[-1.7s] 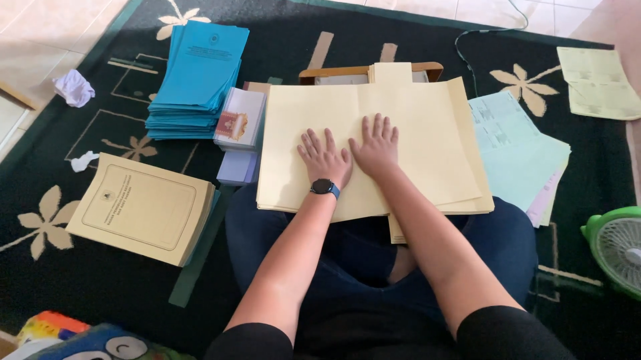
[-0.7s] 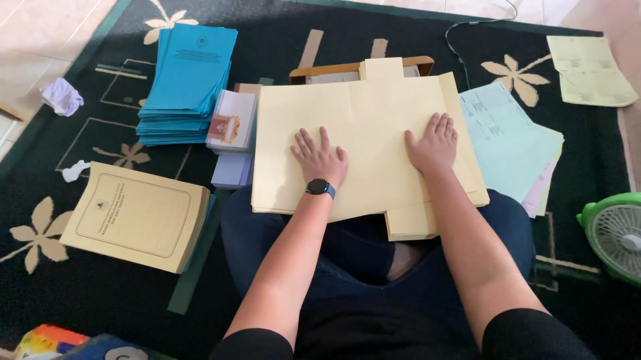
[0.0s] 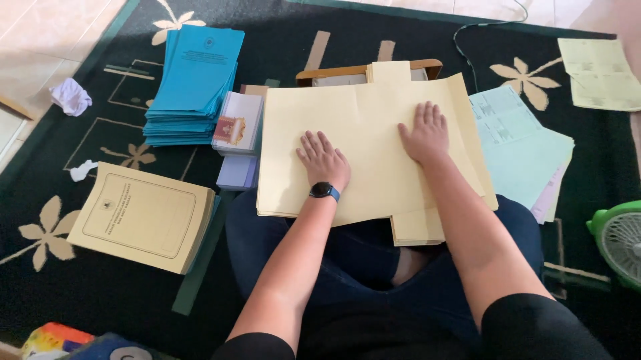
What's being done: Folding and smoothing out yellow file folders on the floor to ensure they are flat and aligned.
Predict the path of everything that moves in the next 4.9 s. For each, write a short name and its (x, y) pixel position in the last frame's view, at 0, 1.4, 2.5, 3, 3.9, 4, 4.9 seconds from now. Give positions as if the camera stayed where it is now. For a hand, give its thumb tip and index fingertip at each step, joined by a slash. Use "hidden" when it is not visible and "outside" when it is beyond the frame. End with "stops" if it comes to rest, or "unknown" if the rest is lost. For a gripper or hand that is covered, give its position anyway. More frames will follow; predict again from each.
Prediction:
yellow file folder: (381, 154) (423, 158) (398, 148) (384, 124) (137, 206) (136, 211) (138, 213)
left hand: (335, 151)/(320, 134) (353, 194)/(366, 185) (354, 173)/(350, 171) (333, 169)/(334, 164) (163, 276)/(146, 273) (173, 269)/(150, 268) (190, 256)/(162, 260)
right hand: (398, 124)/(418, 106) (551, 166)/(524, 154) (455, 181)/(450, 173) (446, 174)/(447, 162) (174, 173)/(163, 173) (187, 174)/(181, 175) (187, 198)/(176, 178)

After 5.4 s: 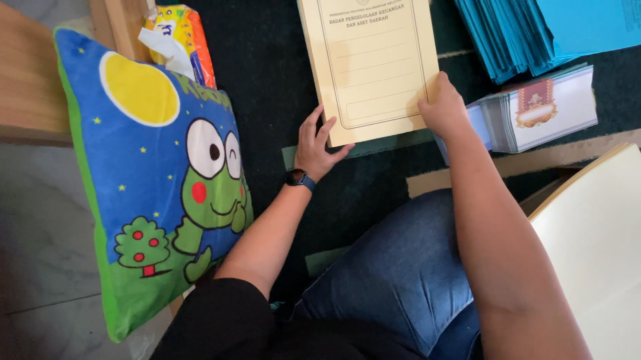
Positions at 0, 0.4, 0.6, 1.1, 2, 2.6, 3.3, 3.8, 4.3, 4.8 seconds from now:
yellow file folder: (611, 270) (611, 270) (611, 270) (611, 270) (611, 270) (611, 270) (611, 270) (611, 270) (611, 270) (615, 330)
left hand: (352, 145)/(335, 119) (351, 143)/(336, 120) (351, 143)/(336, 120) (350, 143)/(337, 123) (615, 335)/(635, 334) outside outside outside outside outside
right hand: (418, 103)/(440, 77) (414, 107)/(439, 77) (414, 106)/(440, 75) (466, 58)/(506, 24) outside outside outside outside outside outside

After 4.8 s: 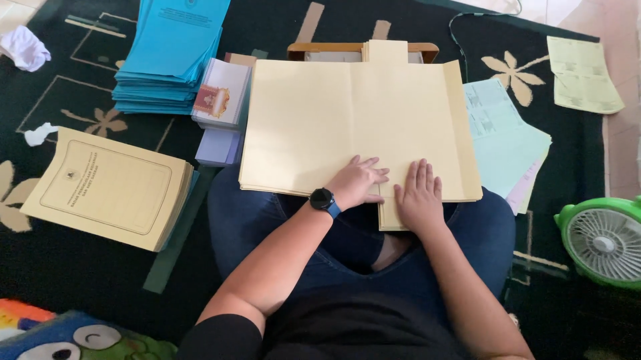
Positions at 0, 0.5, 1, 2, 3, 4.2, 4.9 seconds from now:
yellow file folder: (357, 130) (356, 130) (355, 129) (357, 129) (355, 122) (312, 115) (316, 118)
left hand: (386, 202)/(390, 179) (382, 186)/(388, 172) (380, 188)/(385, 163) (400, 212)/(403, 186) (398, 186)/(404, 176) (390, 190)/(396, 193) (378, 199)/(402, 197)
right hand: (395, 185)/(412, 166) (389, 175)/(407, 156) (390, 166)/(405, 146) (481, 182)/(484, 176) (471, 182)/(486, 175) (420, 180)/(409, 170) (403, 139)/(412, 120)

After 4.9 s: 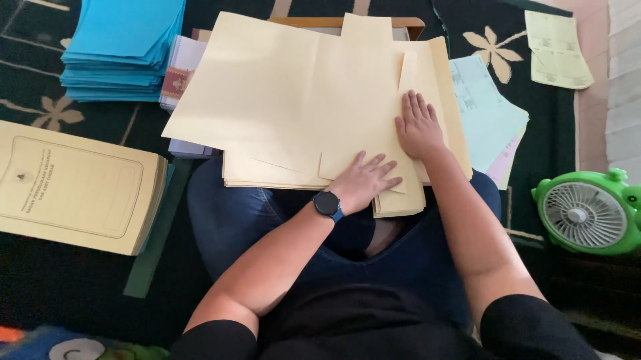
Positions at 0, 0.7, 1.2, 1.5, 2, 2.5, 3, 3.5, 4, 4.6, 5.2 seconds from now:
yellow file folder: (304, 100) (301, 96) (321, 112) (418, 145) (362, 127) (357, 133) (363, 132) (359, 131) (359, 131) (371, 141) (430, 118)
left hand: (374, 184)/(398, 181) (374, 184)/(399, 174) (387, 185)/(400, 184) (379, 189)/(385, 182) (293, 98)/(288, 93) (316, 120)/(306, 102) (319, 119)/(302, 100) (315, 121)/(304, 100) (313, 119)/(305, 99) (347, 204)/(345, 155) (319, 183)/(330, 182)
right hand: (396, 120)/(404, 99) (398, 69)/(409, 51) (468, 114)/(452, 106) (482, 152)/(484, 139) (438, 121)/(446, 110) (406, 117)/(422, 100) (372, 88)/(385, 68) (333, 107)/(341, 82) (324, 110)/(326, 86) (420, 139)/(434, 120) (439, 153)/(462, 132)

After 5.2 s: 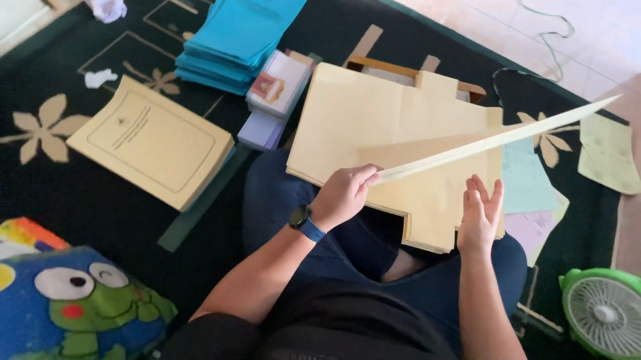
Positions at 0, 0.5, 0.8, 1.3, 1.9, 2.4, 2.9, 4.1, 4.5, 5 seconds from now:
yellow file folder: (481, 146) (339, 125) (290, 70) (149, 124) (150, 138) (147, 141) (153, 142) (159, 142) stops
left hand: (369, 178)/(378, 181) (303, 190)/(307, 188) (156, 184)/(158, 174) (165, 204)/(145, 199) (189, 198)/(162, 193) (190, 199)/(161, 194) (193, 198)/(166, 195) (395, 186)/(402, 174) (417, 245)/(429, 203) (430, 238)/(437, 180)
right hand: (474, 195)/(500, 183) (402, 180)/(401, 170) (363, 120)/(363, 119) (212, 115)/(203, 115) (211, 124)/(209, 121) (206, 142)/(201, 110) (212, 141)/(210, 123) (430, 244)/(439, 215) (432, 250)/(445, 215) (453, 212)/(493, 191)

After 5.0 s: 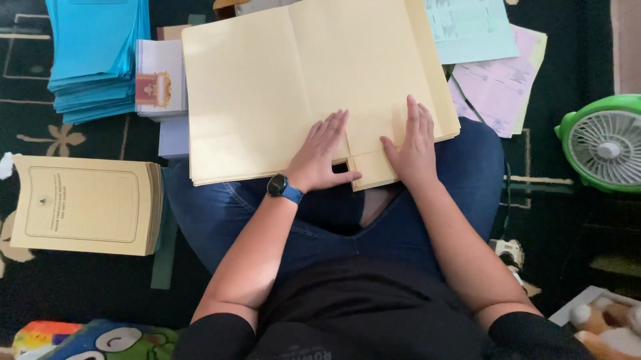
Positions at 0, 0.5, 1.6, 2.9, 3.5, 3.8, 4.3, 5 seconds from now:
yellow file folder: (311, 88) (308, 88) (307, 88) (270, 85) (270, 87) (271, 86) (271, 87) (382, 158)
left hand: (364, 179)/(348, 112) (346, 151)/(357, 133) (357, 155)/(358, 144) (364, 155)/(369, 132) (363, 158)/(368, 131) (361, 156)/(365, 129) (358, 148)/(369, 128) (288, 233)/(299, 231)
right hand: (384, 137)/(411, 96) (370, 140)/(382, 112) (372, 127)/(394, 96) (367, 101)/(371, 73) (358, 72)/(365, 48) (344, 21)/outside (410, 94)/(391, 88) (460, 124)/(463, 112)

